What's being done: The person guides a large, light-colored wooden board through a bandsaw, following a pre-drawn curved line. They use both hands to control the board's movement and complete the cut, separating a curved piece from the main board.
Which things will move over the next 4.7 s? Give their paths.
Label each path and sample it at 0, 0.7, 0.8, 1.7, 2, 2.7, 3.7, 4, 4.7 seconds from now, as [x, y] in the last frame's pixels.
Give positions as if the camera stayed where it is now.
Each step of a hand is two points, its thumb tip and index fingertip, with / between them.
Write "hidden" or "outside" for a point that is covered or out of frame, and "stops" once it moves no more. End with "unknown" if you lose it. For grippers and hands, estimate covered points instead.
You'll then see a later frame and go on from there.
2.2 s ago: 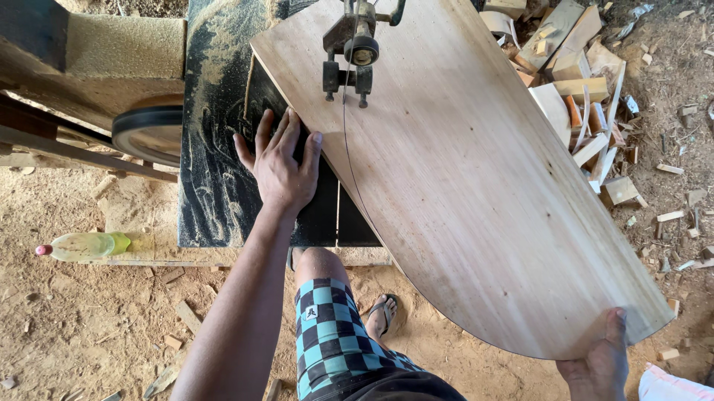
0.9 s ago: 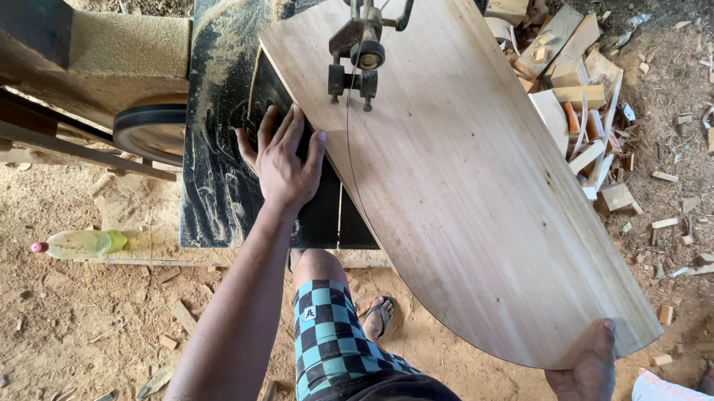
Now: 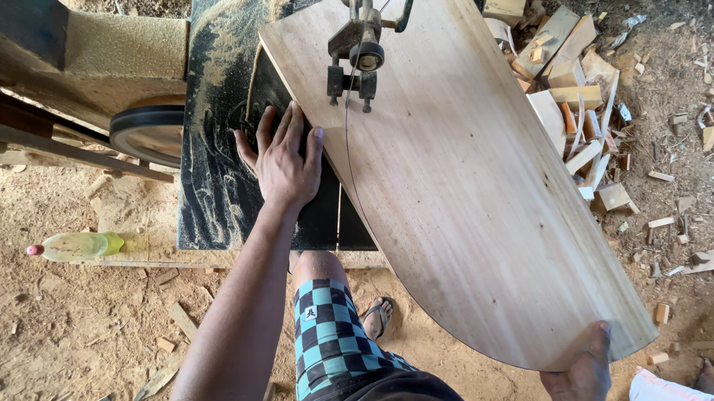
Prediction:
left hand: [315, 130]/[293, 105] [324, 138]/[305, 115] [322, 140]/[305, 118] [322, 137]/[305, 115] [321, 136]/[305, 113] [322, 133]/[305, 112] stops

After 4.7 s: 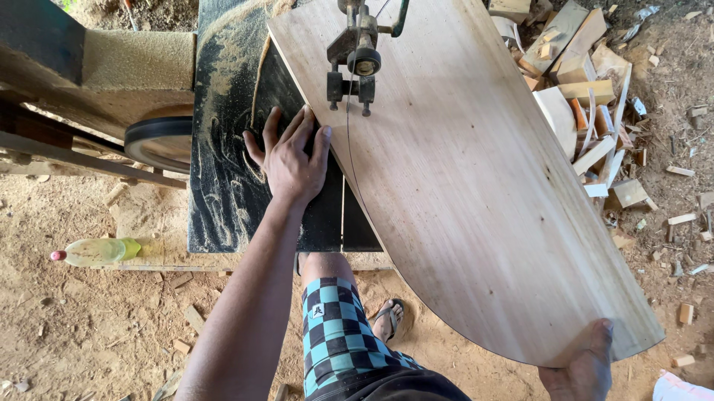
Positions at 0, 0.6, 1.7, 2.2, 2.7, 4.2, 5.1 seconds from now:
left hand: [326, 130]/[308, 109] [326, 126]/[308, 108] [327, 122]/[309, 103] [327, 120]/[310, 102] [328, 118]/[309, 99] [331, 111]/[313, 94] [325, 111]/[310, 93]
right hand: [609, 324]/[591, 316] [609, 323]/[593, 314] [607, 325]/[588, 318] [606, 326]/[585, 313] [604, 326]/[584, 319] [629, 348]/[597, 324] [635, 312]/[615, 307]

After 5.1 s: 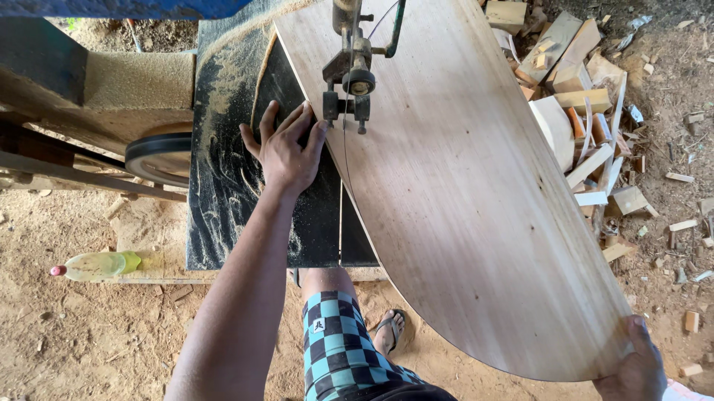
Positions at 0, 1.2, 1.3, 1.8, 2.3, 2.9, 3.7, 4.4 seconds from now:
left hand: [323, 124]/[309, 106] [403, 273]/[361, 237] stops

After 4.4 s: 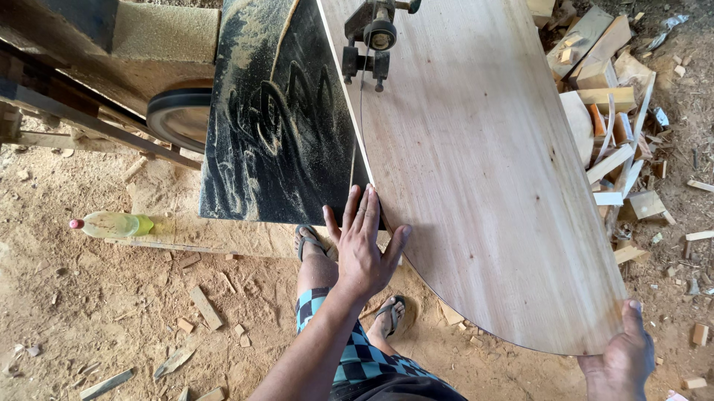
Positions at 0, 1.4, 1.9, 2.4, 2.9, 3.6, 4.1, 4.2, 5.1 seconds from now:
large light wooden board: [470, 147] [464, 140] [463, 139] [461, 137] stops
left hand: [405, 227]/[369, 189] [373, 265]/[355, 235] [406, 249]/[369, 215] [389, 172]/[345, 148] [418, 249]/[369, 214] [403, 241]/[365, 205] [400, 237]/[364, 201] stops
right hand: [636, 303]/[618, 304] [630, 298]/[613, 303] [626, 297]/[613, 308] [619, 295]/[616, 309] [617, 293]/[613, 306] [622, 296]/[612, 302] [627, 299]/[602, 290] stops

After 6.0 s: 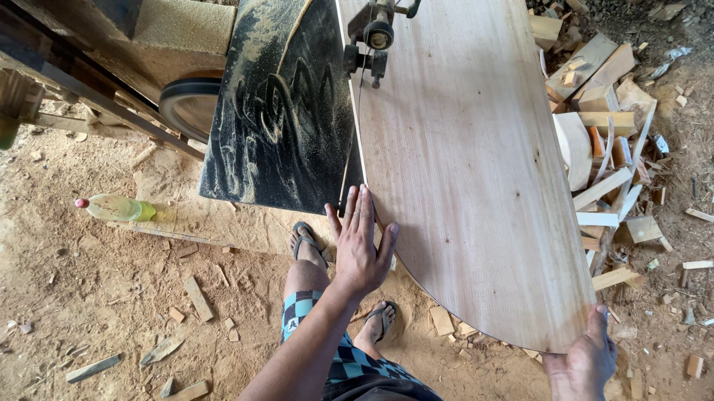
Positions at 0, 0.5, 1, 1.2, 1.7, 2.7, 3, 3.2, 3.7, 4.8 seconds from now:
right hand: [605, 308]/[588, 307] [603, 309]/[587, 307] [604, 311]/[585, 309] [603, 311]/[586, 310] [601, 312]/[587, 312] [598, 318]/[593, 331] [597, 320]/[593, 338] [597, 321]/[590, 335] [583, 316]/[577, 319] [576, 317]/[573, 324]

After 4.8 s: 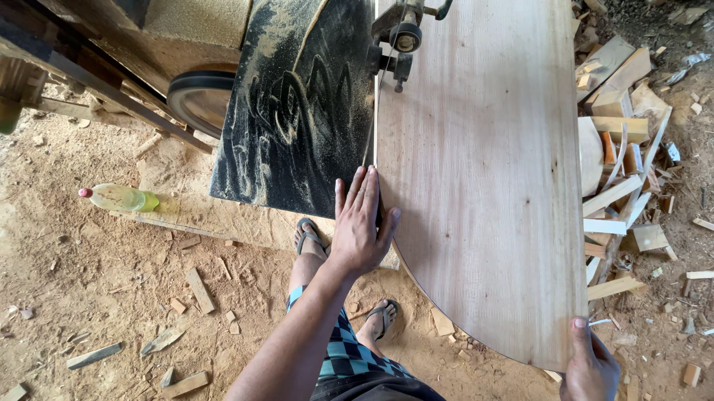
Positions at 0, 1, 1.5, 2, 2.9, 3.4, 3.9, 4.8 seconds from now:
right hand: [578, 321]/[574, 327] [575, 321]/[572, 331] [572, 324]/[570, 332] [572, 325]/[571, 331] [566, 324]/[565, 332] [565, 326]/[565, 334] [565, 327]/[562, 331] [561, 327]/[559, 332]

